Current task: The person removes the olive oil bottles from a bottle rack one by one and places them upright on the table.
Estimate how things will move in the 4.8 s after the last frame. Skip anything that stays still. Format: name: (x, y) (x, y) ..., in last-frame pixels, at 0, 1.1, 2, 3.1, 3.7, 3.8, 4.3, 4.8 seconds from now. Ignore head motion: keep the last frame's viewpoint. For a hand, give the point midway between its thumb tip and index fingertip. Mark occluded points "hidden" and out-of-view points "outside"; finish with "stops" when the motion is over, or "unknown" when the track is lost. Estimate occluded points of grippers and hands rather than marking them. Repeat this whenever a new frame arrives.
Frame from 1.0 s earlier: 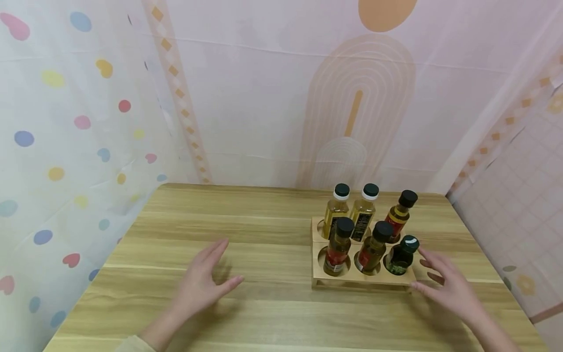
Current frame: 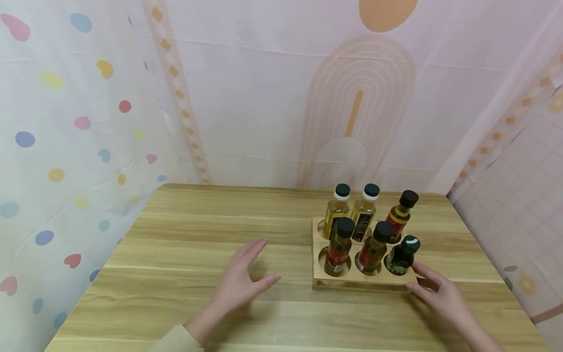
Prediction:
olive oil bottle with red label: (340, 246) (340, 246) (340, 246) (336, 236) (290, 219) (281, 218) (250, 211) (231, 205)
left hand: (261, 256) (314, 239) (334, 228) (327, 219) (278, 199) (269, 198) (237, 189) (217, 184)

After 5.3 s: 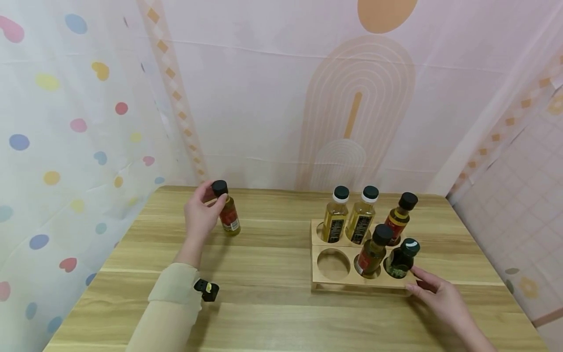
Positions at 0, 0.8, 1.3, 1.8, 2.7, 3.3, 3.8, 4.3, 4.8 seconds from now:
left hand: (211, 188) (206, 194) (216, 210) (248, 224) (311, 245) (346, 251) (365, 240) (371, 235) (371, 234)

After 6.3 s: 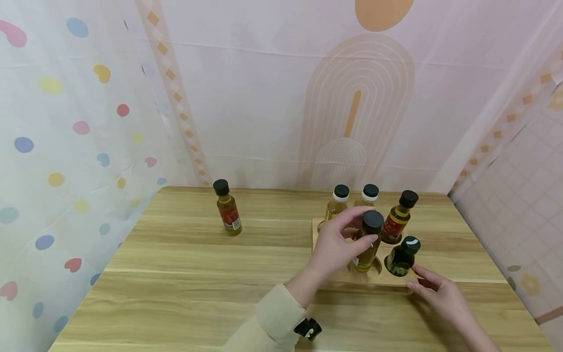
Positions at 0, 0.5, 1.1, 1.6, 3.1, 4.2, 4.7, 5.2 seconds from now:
olive oil bottle with red label: (367, 242) (331, 236) (299, 234) (280, 233) (219, 228) stops
left hand: (361, 223) (323, 215) (288, 213) (266, 211) (201, 205) stops

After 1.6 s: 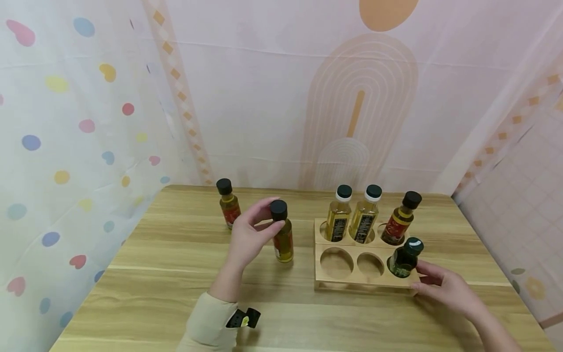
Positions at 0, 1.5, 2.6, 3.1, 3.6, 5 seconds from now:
olive oil bottle with red label: (282, 233) (221, 227) stops
left hand: (268, 211) (204, 204) (199, 204) (201, 205) (202, 206) (226, 231)

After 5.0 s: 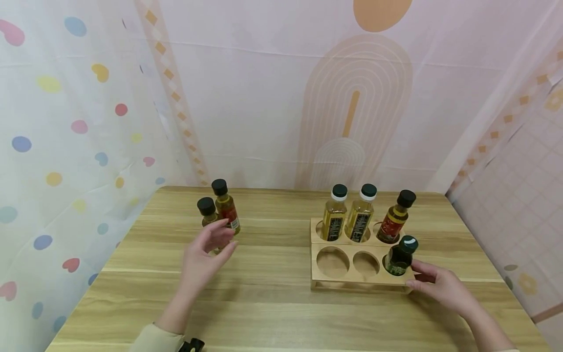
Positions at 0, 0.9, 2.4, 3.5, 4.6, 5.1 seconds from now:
left hand: (221, 232) (286, 250) (366, 249) (391, 242) (396, 243) (402, 238)

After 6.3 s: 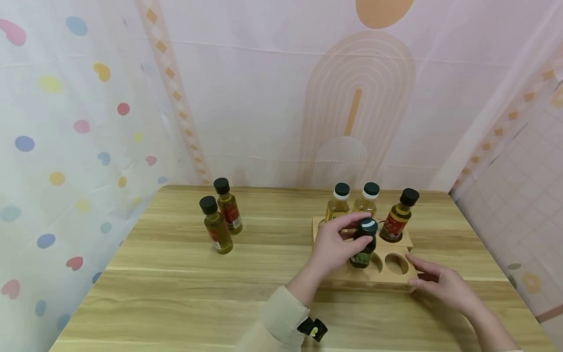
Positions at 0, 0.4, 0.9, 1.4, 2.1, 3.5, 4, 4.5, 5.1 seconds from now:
small dark green olive oil bottle: (363, 244) (342, 239) (314, 234) (292, 237) (259, 243) (207, 252) stops
left hand: (356, 226) (334, 222) (303, 217) (280, 219) (246, 227) (189, 236) (189, 237) (187, 235) (192, 226)

